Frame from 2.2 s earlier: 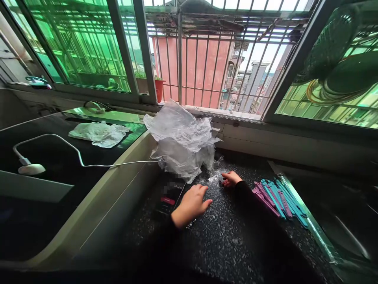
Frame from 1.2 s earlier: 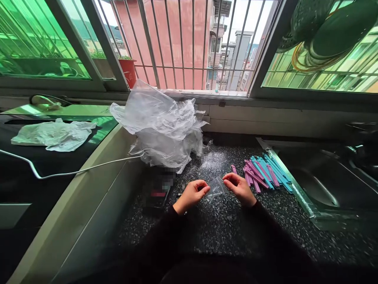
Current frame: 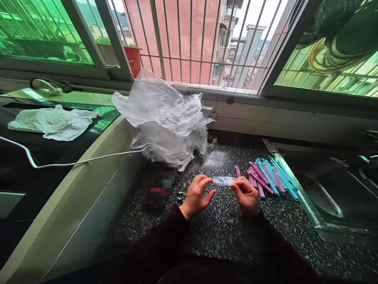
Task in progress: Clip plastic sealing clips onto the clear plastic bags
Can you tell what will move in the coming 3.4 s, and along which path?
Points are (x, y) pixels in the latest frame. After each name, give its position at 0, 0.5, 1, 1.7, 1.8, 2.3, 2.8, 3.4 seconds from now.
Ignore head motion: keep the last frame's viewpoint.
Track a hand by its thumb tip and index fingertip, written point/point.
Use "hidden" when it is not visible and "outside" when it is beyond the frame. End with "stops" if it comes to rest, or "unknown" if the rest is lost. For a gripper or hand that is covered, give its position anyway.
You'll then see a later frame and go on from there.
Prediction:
small clear plastic bag: (222, 181) (221, 185) (221, 185) (220, 197) (221, 198) (214, 176) (215, 195) (218, 196)
left hand: (214, 189)/(213, 182) (211, 185)/(211, 189) (214, 186)/(212, 184) (218, 200)/(215, 204) (218, 200)/(215, 204) (210, 179)/(208, 183) (212, 186)/(211, 186) (214, 189)/(211, 194)
right hand: (232, 184)/(232, 188) (232, 181)/(233, 189) (231, 184)/(233, 187) (223, 189)/(224, 193) (223, 188)/(224, 192) (224, 185)/(221, 183) (221, 194)/(223, 199) (224, 191)/(225, 196)

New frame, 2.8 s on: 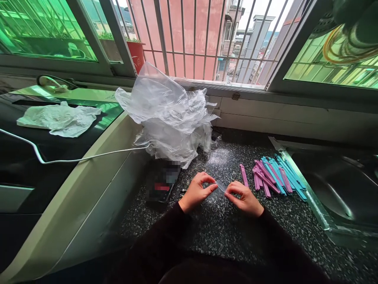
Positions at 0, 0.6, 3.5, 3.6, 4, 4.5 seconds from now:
small clear plastic bag: (219, 193) (222, 195) (220, 201) (219, 201) (215, 200) (219, 202)
left hand: (216, 184)/(215, 185) (218, 187)/(215, 192) (217, 191)/(212, 193) (217, 191)/(212, 193) (214, 191)/(211, 194) (217, 194)/(214, 197)

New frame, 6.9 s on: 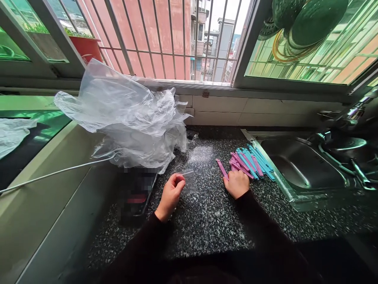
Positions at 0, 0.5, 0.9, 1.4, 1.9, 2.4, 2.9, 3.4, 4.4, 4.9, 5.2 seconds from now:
small clear plastic bag: (188, 181) (190, 185) (193, 189) (187, 185) (192, 193) (191, 197) (190, 196) (189, 189) (189, 187) (187, 180) (190, 183)
pink sealing clip: (223, 170) (200, 178) (198, 179) (194, 181) (195, 185) (194, 184) (194, 185) (208, 181) (209, 182) (218, 175) (213, 178)
left hand: (185, 181)/(184, 182) (185, 179)/(188, 179) (190, 182)/(192, 183) (186, 177)/(184, 185) (196, 185)/(194, 187) (187, 177)/(190, 188) (185, 176)/(189, 186) (182, 174)/(185, 184) (185, 177)/(188, 182) (185, 178)/(185, 177) (188, 179)/(188, 179)
right hand: (225, 176)/(229, 178) (212, 181)/(210, 183) (212, 179)/(214, 190) (215, 179)/(212, 184) (207, 190)/(204, 188) (207, 190)/(202, 188) (208, 188)/(203, 186) (212, 184)/(210, 181) (211, 184)/(210, 182) (216, 178)/(216, 176) (213, 180)/(212, 179)

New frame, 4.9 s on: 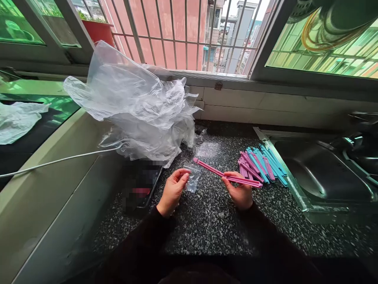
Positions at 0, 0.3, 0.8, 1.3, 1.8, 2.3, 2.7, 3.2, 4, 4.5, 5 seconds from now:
small clear plastic bag: (192, 177) (195, 180) (202, 184) (199, 184) (197, 181) (200, 183) (201, 186) (201, 186) (202, 186) (200, 188) (202, 192)
pink sealing clip: (226, 176) (220, 178) (215, 182) (210, 184) (210, 183) (209, 183) (200, 181) (198, 180) (197, 181) (199, 183) (202, 187)
left hand: (190, 174)/(190, 174) (193, 176)/(193, 176) (199, 179)/(199, 183) (195, 176)/(192, 184) (193, 176)/(190, 187) (194, 177)/(192, 190) (197, 179)/(193, 194) (198, 180)/(195, 193) (200, 184)/(201, 189) (194, 179)/(194, 183) (200, 185)/(199, 188)
right hand: (223, 178)/(223, 176) (219, 180)/(218, 179) (214, 184)/(213, 182) (213, 186)/(212, 179) (214, 187)/(213, 185) (215, 186)/(213, 183) (215, 187)/(211, 179) (214, 187)/(208, 180) (213, 188)/(206, 181) (212, 189)/(208, 181) (210, 187)/(211, 193)

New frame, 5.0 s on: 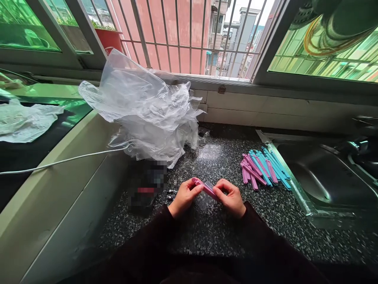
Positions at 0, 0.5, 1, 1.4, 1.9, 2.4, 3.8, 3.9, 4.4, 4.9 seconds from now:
small clear plastic bag: (205, 192) (202, 193) (201, 192) (206, 183) (202, 188) (227, 150) (237, 142) stops
pink sealing clip: (206, 188) (204, 186) (203, 186) (208, 179) (201, 181) (231, 146) (242, 141) stops
small clear plastic bag: hidden hidden hidden hidden hidden hidden (213, 149) (218, 155) (212, 179) (207, 180)
left hand: (203, 185)/(202, 189) (201, 179)/(197, 187) (199, 177)/(196, 185) (206, 187)/(203, 194) (201, 180)/(197, 182) (231, 150)/(228, 151) (206, 146)/(203, 145) (209, 151)/(208, 155) (204, 179)/(203, 182) (201, 180)/(200, 185)
right hand: (213, 187)/(214, 193) (209, 193)/(212, 198) (210, 191)/(213, 197) (215, 185)/(217, 192) (207, 193)/(209, 191) (235, 157)/(235, 158) (220, 146)/(219, 148) (226, 155)/(225, 157) (220, 180)/(220, 182) (219, 182)/(218, 184)

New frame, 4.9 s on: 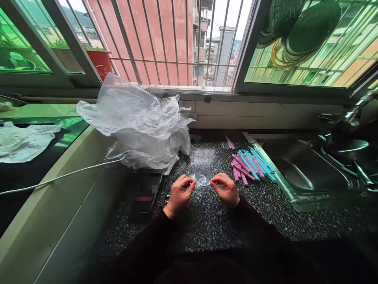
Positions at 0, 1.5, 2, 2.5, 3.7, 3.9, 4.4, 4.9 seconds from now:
small clear plastic bag: (201, 181) (204, 175) (201, 174) (205, 182) (203, 204) (205, 197) (203, 203) (203, 201)
left hand: (195, 181)/(195, 187) (195, 182)/(195, 184) (191, 181)/(188, 184) (196, 184)/(195, 174) (202, 189)/(199, 194) stops
right hand: (212, 182)/(211, 184) (213, 182)/(215, 187) (219, 181)/(217, 179) (219, 181)/(218, 183) (208, 196)/(210, 199) (209, 190)/(212, 194) stops

